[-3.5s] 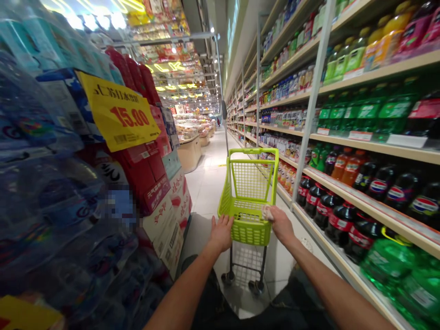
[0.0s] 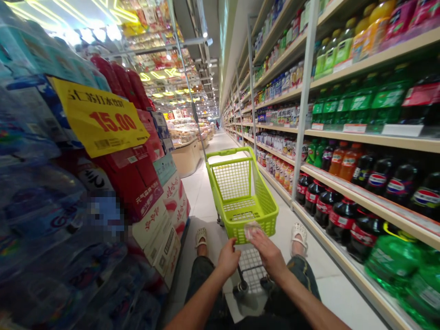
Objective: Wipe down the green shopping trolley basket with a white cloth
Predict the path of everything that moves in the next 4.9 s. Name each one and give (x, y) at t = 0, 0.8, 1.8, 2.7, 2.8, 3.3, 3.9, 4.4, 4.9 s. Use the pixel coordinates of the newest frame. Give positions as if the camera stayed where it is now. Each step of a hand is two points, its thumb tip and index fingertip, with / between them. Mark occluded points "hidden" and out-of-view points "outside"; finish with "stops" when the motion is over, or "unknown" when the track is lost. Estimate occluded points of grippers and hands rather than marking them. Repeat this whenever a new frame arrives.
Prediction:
white cloth: (252, 231) (255, 244) (264, 242) (255, 239) (252, 222) (234, 220) (239, 246) (255, 226) (265, 216)
left hand: (239, 252)/(239, 238) (255, 251)/(254, 260) (239, 244)/(241, 220) (232, 245)/(235, 219) (232, 244)/(235, 219) (221, 242)/(224, 221) (219, 239)/(222, 219) (231, 242)/(236, 222) (227, 243)/(235, 221)
right hand: (262, 247)/(247, 239) (263, 241)/(255, 229) (268, 248)/(257, 243) (261, 243)/(249, 238) (256, 237)/(246, 230) (238, 240)/(228, 236) (239, 246)/(232, 244) (258, 237)/(249, 232) (270, 227)/(261, 219)

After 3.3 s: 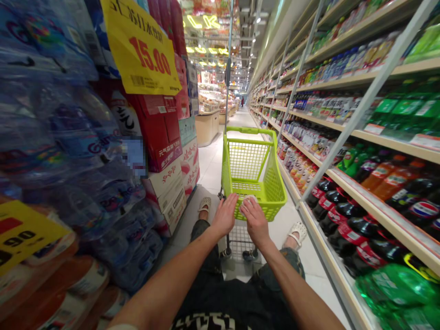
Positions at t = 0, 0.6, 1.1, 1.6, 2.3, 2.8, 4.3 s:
white cloth: (249, 201) (246, 225) (269, 212) (282, 206) (275, 212) (256, 224) (275, 204)
left hand: (231, 216)/(237, 198) (229, 212)/(236, 195) (240, 219)/(249, 203) (236, 218)/(248, 202) (234, 218)/(244, 200) (229, 214)/(239, 198) (241, 214)/(253, 201)
right hand: (248, 219)/(240, 213) (247, 225)/(240, 221) (268, 223)/(260, 216) (284, 219)/(277, 208) (276, 223)/(266, 214) (252, 227)/(246, 222) (275, 220)/(266, 209)

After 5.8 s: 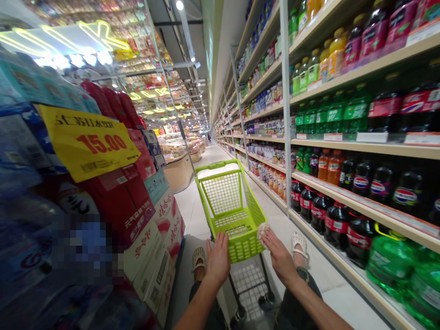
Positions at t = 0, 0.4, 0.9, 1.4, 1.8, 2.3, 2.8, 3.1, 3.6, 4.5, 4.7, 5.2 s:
green shopping trolley: (230, 214) (230, 213) (230, 213) (233, 216) (235, 216) (231, 219) (226, 223) (225, 226) (228, 231) (222, 235) (222, 234) (224, 230)
white cloth: (263, 233) (234, 230) (236, 229) (259, 226) (278, 214) (278, 223) (268, 214) (237, 216) (225, 217) (201, 212) (185, 214) (209, 213)
left hand: (220, 255)/(226, 233) (220, 256)/(224, 235) (222, 256)/(225, 234) (231, 258)/(232, 238) (255, 256)/(255, 231) (226, 237)/(228, 215) (213, 235)/(217, 214) (215, 240)/(219, 217) (205, 238)/(208, 217) (169, 239)/(172, 213) (167, 238)/(173, 213) (169, 235)/(173, 211)
right hand: (273, 242)/(261, 230) (238, 241)/(228, 235) (241, 242)/(231, 235) (268, 232)/(256, 222) (282, 218)/(275, 213) (284, 233)/(273, 223) (277, 227)/(264, 217) (245, 227)/(233, 217) (233, 228)/(220, 218) (203, 220)/(194, 213) (191, 221)/(183, 215) (215, 224)/(205, 217)

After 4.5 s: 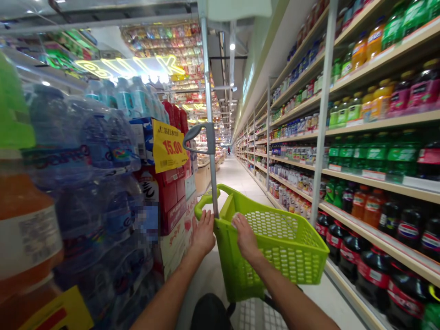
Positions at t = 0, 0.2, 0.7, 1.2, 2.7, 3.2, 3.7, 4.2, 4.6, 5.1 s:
green shopping trolley: (260, 243) (260, 242) (260, 239) (260, 239) (264, 244) (264, 244) (252, 252) (258, 250) (260, 247) (264, 240)
white cloth: (236, 219) (223, 217) (243, 222) (272, 231) (245, 222) (240, 223) (209, 161) (208, 164) (211, 175) (223, 250)
left hand: (209, 235)/(212, 214) (208, 234)/(213, 214) (209, 232)/(214, 212) (231, 242)/(236, 223) unknown
right hand: (237, 227)/(230, 219) (228, 225)/(221, 218) (247, 233)/(239, 224) (277, 242)/(266, 232) (252, 234)/(240, 223) (247, 231)/(236, 223) (209, 175)/(201, 171) (213, 182)/(206, 177) (215, 191)/(207, 186) (222, 260)/(216, 255)

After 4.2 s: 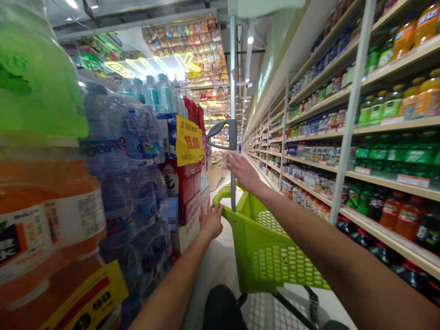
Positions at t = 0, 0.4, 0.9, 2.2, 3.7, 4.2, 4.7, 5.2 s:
green shopping trolley: (274, 247) (276, 245) (280, 238) (274, 236) (267, 234) (266, 236) (267, 237) (270, 238)
white cloth: (228, 159) (231, 170) (239, 244) (278, 250) (339, 254) (345, 248) (309, 246) (293, 251)
left hand: (218, 222)/(223, 206) (218, 221)/(224, 206) (219, 223)/(224, 207) (253, 238)/(259, 224) (265, 244)/(269, 225) (263, 246)/(266, 226) (264, 249)/(265, 227) (257, 242)/(260, 223)
right hand: (233, 176)/(225, 171) (234, 185)/(226, 180) (237, 253)/(231, 248) (279, 260)/(270, 253) (349, 275)/(335, 258) (355, 270)/(340, 252) (321, 268)/(304, 250) (298, 265)/(285, 254)

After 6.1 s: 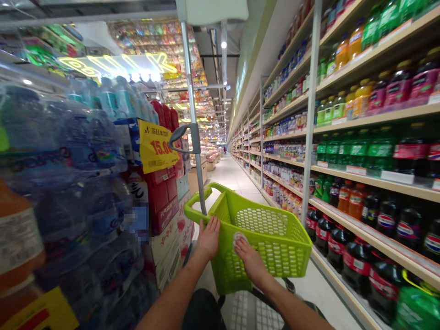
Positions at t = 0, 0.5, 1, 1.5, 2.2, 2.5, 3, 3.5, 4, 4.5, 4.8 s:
green shopping trolley: (249, 237) (250, 238) (250, 238) (248, 239) (240, 241) (247, 239) (245, 234) (244, 235) (250, 235) (254, 233) (255, 231)
white cloth: (239, 239) (225, 246) (204, 234) (191, 207) (196, 162) (214, 210) (253, 224) (294, 232) (279, 227) (247, 218) (229, 214)
left hand: (215, 238)/(220, 221) (196, 232)/(201, 215) (191, 227)/(196, 213) (186, 225)/(190, 210) (193, 230)/(199, 212) (200, 227)/(207, 213) (210, 234)/(213, 215) (216, 240)/(217, 219) (229, 242)/(230, 221) (218, 231)/(219, 212) (221, 233)/(222, 212)
right hand: (239, 248)/(230, 242) (225, 247)/(218, 244) (204, 239)/(200, 234) (193, 215)/(188, 213) (199, 176)/(194, 172) (214, 216)/(209, 214) (255, 230)/(247, 226) (300, 246)/(288, 233) (284, 241)/(273, 225) (254, 231)/(249, 216) (234, 226)/(225, 215)

